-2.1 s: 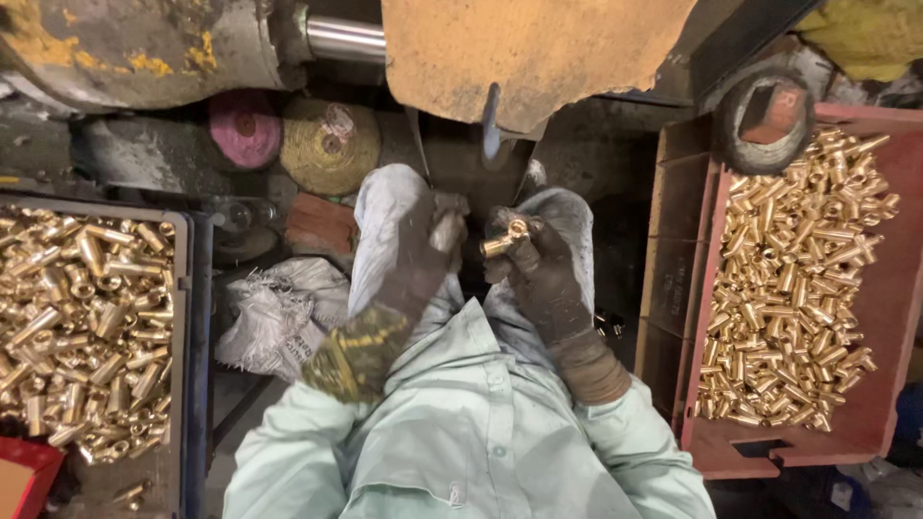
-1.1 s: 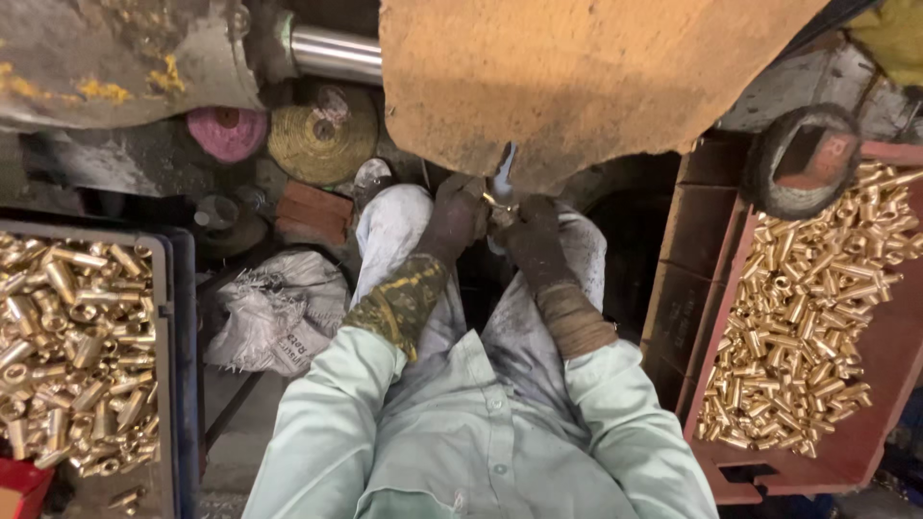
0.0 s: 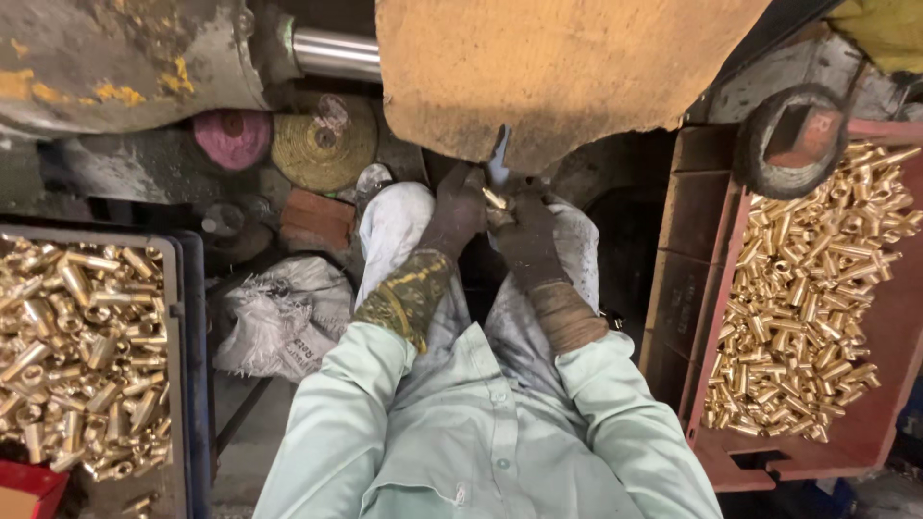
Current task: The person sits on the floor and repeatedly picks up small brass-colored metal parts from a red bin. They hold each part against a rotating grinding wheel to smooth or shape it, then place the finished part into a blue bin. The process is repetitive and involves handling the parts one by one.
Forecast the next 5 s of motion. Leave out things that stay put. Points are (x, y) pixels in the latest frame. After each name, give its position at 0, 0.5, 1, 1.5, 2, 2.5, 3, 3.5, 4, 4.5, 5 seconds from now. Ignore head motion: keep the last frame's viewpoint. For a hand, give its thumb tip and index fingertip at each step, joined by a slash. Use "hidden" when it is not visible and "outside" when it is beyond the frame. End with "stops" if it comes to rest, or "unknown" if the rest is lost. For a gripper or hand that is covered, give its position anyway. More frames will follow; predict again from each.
reddish-brown polishing compound block: (805, 137) (805, 137) (805, 137) (805, 137) (805, 137) (805, 137) (791, 128) (545, 258) (501, 206) (685, 205) (811, 147)
left hand: (480, 177)/(487, 176) (474, 214)/(474, 206) (481, 198)/(476, 194) (475, 189)/(473, 190) (163, 347)/(131, 351) (74, 309)/(61, 312) (310, 296)/(294, 271) (530, 265)/(534, 245) (483, 209)/(494, 201) (487, 267)/(490, 246) (423, 277)/(431, 250)
right hand: (494, 206)/(505, 200) (494, 230)/(496, 215) (493, 211)/(486, 212) (487, 213)/(482, 212) (534, 263)/(524, 251) (671, 234)/(700, 221) (768, 143)/(816, 117) (533, 298)/(567, 230) (491, 219)/(515, 184) (721, 187)/(697, 194) (886, 224)/(901, 214)

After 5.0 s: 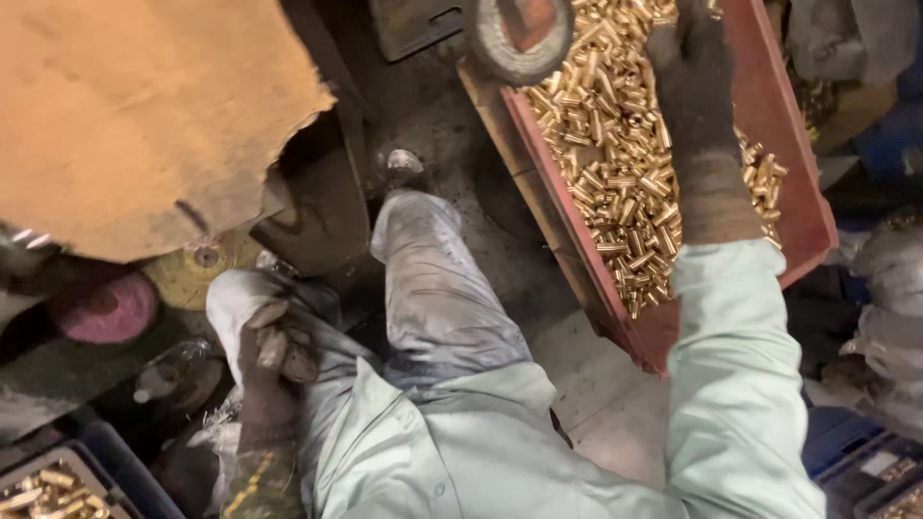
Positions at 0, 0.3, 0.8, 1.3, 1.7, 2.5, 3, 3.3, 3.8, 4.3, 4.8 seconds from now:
brass tee fitting: hidden hidden hidden hidden (477, 266) (383, 308) (342, 255) (338, 222) (357, 232) (351, 234) (345, 239)
left hand: (280, 335)/(283, 306) (304, 335)/(305, 322) (315, 336)/(322, 315) (323, 325)/(334, 307) (404, 304)/(407, 277) (292, 353)/(301, 316) (322, 263)/(329, 254) (325, 232)/(326, 234) (342, 221)/(342, 226) (330, 220)/(334, 217) (321, 224)/(327, 227)
right hand: (647, 50)/(660, 32) (579, 160)/(576, 161) (575, 188)/(581, 174) (580, 189)/(578, 181) (496, 264)/(491, 233) (385, 316)/(379, 285) (344, 270)/(335, 247) (341, 229)/(328, 205) (367, 230)/(370, 233) (352, 222)/(346, 207) (341, 222)/(340, 227)

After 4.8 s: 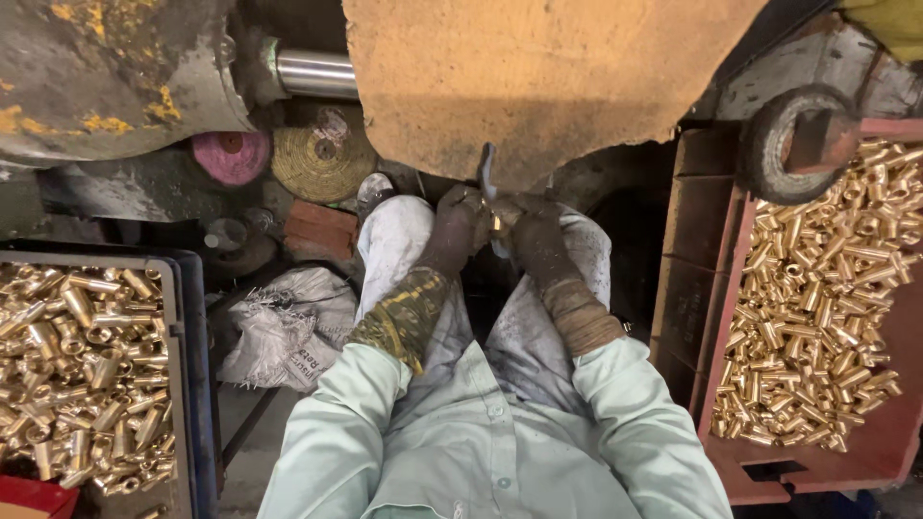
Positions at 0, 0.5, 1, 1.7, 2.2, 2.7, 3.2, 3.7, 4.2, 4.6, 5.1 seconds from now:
brass tee fitting: (495, 219) (497, 209) (494, 211) (503, 216) (509, 220) (492, 280) (487, 205) (482, 201) (482, 206) (487, 239) (498, 212)
left hand: (480, 193)/(484, 199) (477, 194)/(481, 197) (477, 188)/(482, 195) (482, 193)/(489, 200) (502, 220)/(498, 219) (472, 242)/(466, 233) (470, 180)/(476, 176) (469, 183)/(473, 170) (476, 204)/(477, 173) (476, 206)/(482, 203) (481, 200)/(491, 211)
right hand: (503, 204)/(497, 206) (498, 222)/(492, 209) (509, 208)/(497, 208) (504, 234)/(502, 231) (515, 248)/(518, 213) (516, 285)/(508, 263) (504, 209)/(501, 210) (493, 226)/(488, 235) (493, 219)/(484, 220) (507, 231)/(496, 233) (517, 219)/(510, 214)

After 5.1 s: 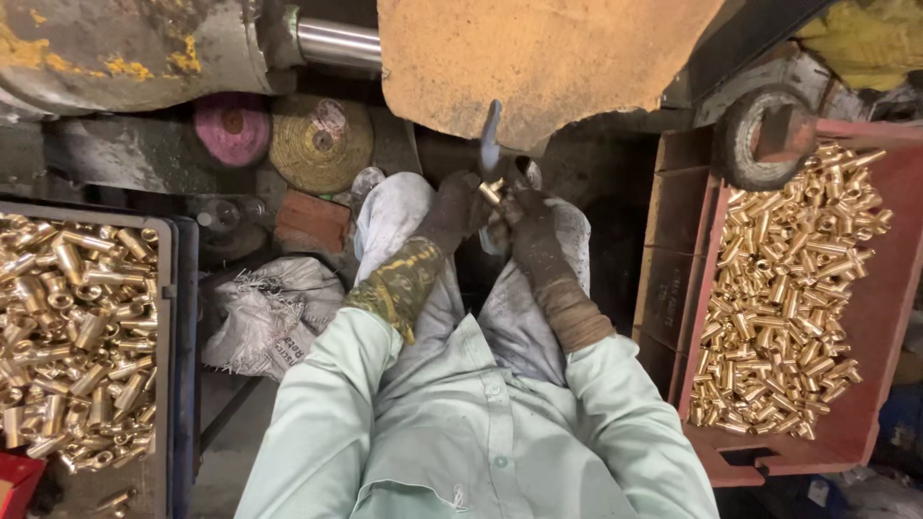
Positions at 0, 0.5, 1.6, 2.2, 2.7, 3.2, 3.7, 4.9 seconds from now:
brass tee fitting: (492, 190) (490, 181) (495, 267) (489, 186) (481, 180) (484, 188) (478, 182) (490, 193)
left hand: (475, 179)/(485, 190) (474, 169)/(485, 183) (488, 273)/(485, 262) (477, 177)/(478, 176) (470, 164)/(474, 165) (472, 164)/(472, 167) (475, 175)/(477, 153) (470, 180)/(469, 176)
right hand: (511, 196)/(503, 192) (507, 175)/(500, 183) (474, 301)/(488, 236) (478, 199)/(483, 192) (472, 192)/(477, 188) (469, 203)/(480, 187) (476, 190)/(474, 193) (485, 201)/(502, 163)

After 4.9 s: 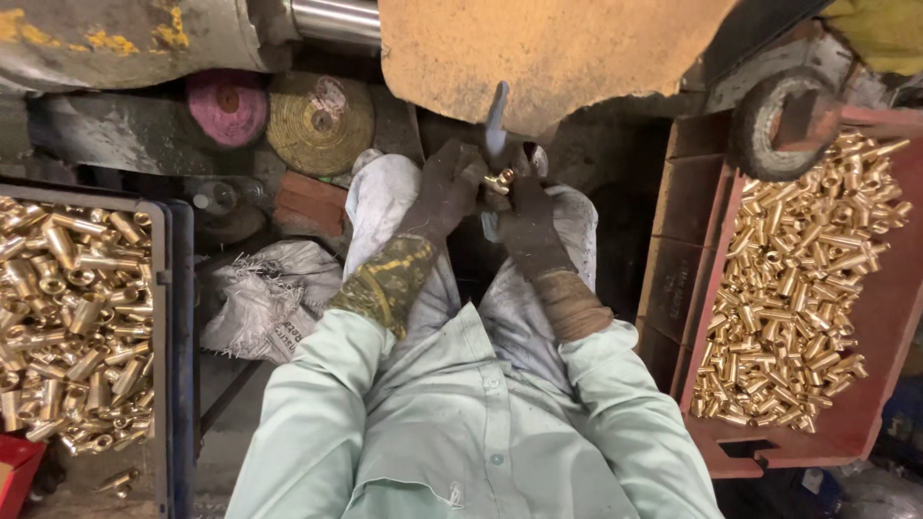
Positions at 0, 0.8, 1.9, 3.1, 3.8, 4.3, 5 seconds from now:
reddish-brown polishing compound block: (806, 118) (806, 118) (806, 118) hidden (786, 137) (488, 196) (794, 104)
brass tee fitting: (499, 182) hidden (490, 271) hidden hidden hidden hidden
left hand: (479, 168)/(478, 163) (478, 180)/(480, 169) (463, 258)/(469, 241) (7, 311)/outside (409, 218)/(408, 200) (476, 182)/(490, 188) (470, 231)/(478, 218)
right hand: (494, 191)/(513, 151) (489, 174)/(488, 190) (482, 285)/(490, 235) (636, 259)/(658, 229) (761, 141)/(785, 124) (481, 216)/(493, 173) (748, 106)/(803, 87)

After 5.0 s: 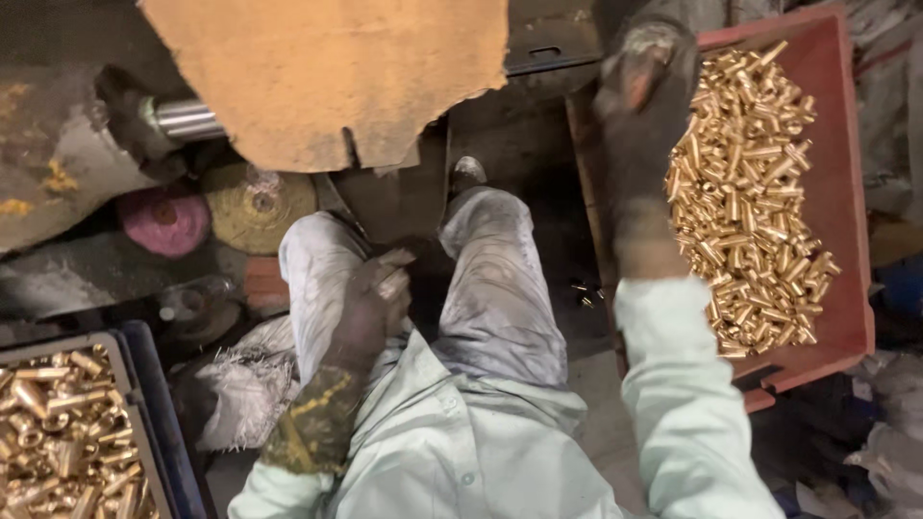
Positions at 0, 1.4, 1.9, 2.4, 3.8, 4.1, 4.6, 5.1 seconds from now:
reddish-brown polishing compound block: (639, 79) (672, 79) stops
brass tee fitting: hidden hidden (478, 293) (449, 295) (433, 220) (432, 205) (435, 226) (430, 208)
left hand: (403, 275)/(410, 260) (359, 286)/(367, 275) (477, 309)/(475, 284) (386, 302)/(391, 274) (432, 211)/(425, 204) (414, 208)/(414, 210) (417, 208)/(422, 212) (412, 202)/(414, 204)
right hand: (601, 93)/(644, 61) (695, 185)/(716, 167) (493, 286)/(476, 268) (445, 307)/(439, 272) (434, 227)/(432, 212) (435, 210)/(434, 190) (441, 233)/(440, 216) (430, 219)/(424, 204)

